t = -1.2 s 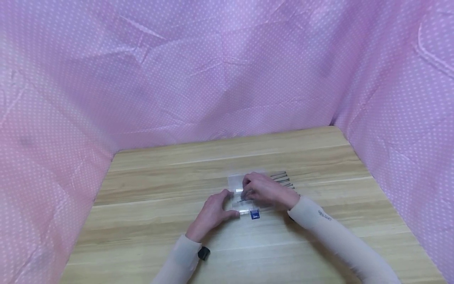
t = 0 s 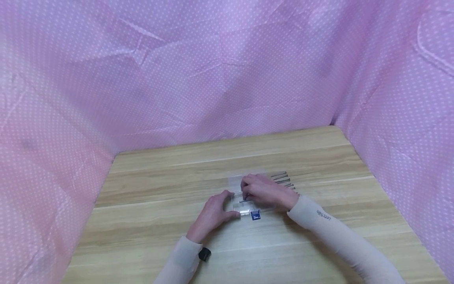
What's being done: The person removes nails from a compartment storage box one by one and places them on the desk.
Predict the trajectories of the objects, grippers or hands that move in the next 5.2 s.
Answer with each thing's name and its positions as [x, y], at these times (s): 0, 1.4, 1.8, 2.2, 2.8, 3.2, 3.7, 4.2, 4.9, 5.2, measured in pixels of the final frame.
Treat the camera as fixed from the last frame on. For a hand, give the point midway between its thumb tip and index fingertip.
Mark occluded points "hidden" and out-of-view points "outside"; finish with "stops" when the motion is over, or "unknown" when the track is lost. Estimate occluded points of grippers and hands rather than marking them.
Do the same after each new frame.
dark metal nail: [247, 200] [251, 192] [254, 189] [259, 187] [268, 182] [272, 177] [276, 173] [279, 170] stops
right hand: [244, 201] [247, 194] [250, 192] [255, 189] [265, 183] [269, 179] [274, 174] [276, 171] stops

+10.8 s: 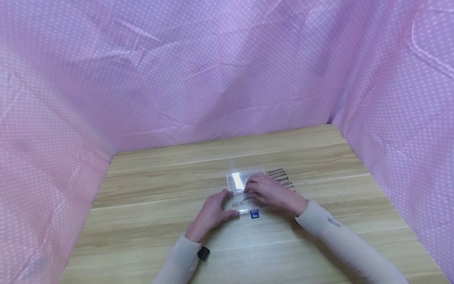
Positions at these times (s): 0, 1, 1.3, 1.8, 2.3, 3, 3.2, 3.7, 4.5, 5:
dark metal nail: [248, 198] [250, 197] [250, 198] [249, 198] [248, 197] [245, 198] [245, 197] [245, 194] [251, 189] [256, 187]
right hand: [246, 197] [245, 200] [245, 201] [246, 199] [245, 200] [239, 201] [239, 201] [240, 198] [245, 191] [252, 189]

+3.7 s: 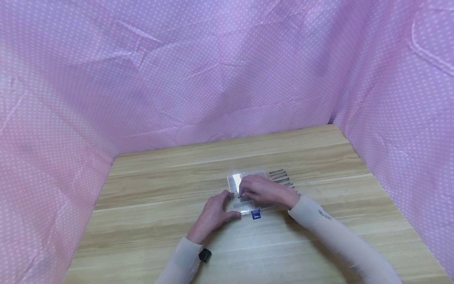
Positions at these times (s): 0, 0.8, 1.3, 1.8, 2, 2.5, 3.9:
dark metal nail: [245, 196] [251, 190] [256, 188] [262, 186] [265, 186] [270, 188] [285, 196]
right hand: [241, 199] [245, 193] [252, 190] [258, 190] [260, 189] [265, 191] [282, 198]

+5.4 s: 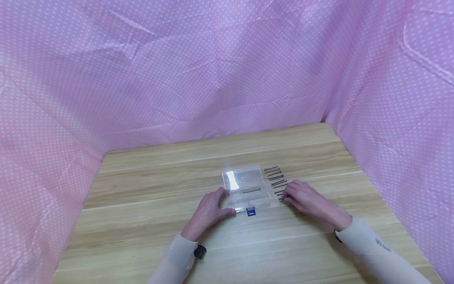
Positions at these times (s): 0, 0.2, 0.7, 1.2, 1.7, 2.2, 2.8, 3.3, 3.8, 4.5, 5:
right hand: [284, 201] [284, 201] [284, 203] [285, 203] [286, 194] [284, 187] [275, 184] [262, 186] [256, 189] [255, 194] [257, 194]

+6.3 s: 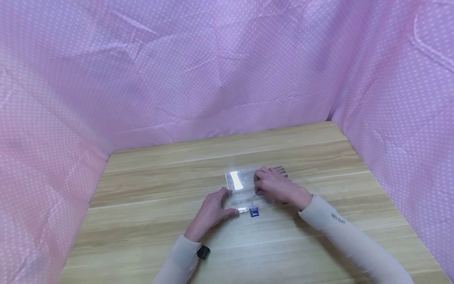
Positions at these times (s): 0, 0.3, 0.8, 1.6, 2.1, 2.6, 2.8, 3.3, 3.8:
dark metal nail: [257, 196] [257, 195] [256, 191] [261, 184] [265, 178] [268, 174] [270, 171] [272, 166] [274, 164]
right hand: [256, 195] [257, 195] [258, 192] [262, 184] [266, 179] [269, 174] [271, 172] [273, 168] [275, 165]

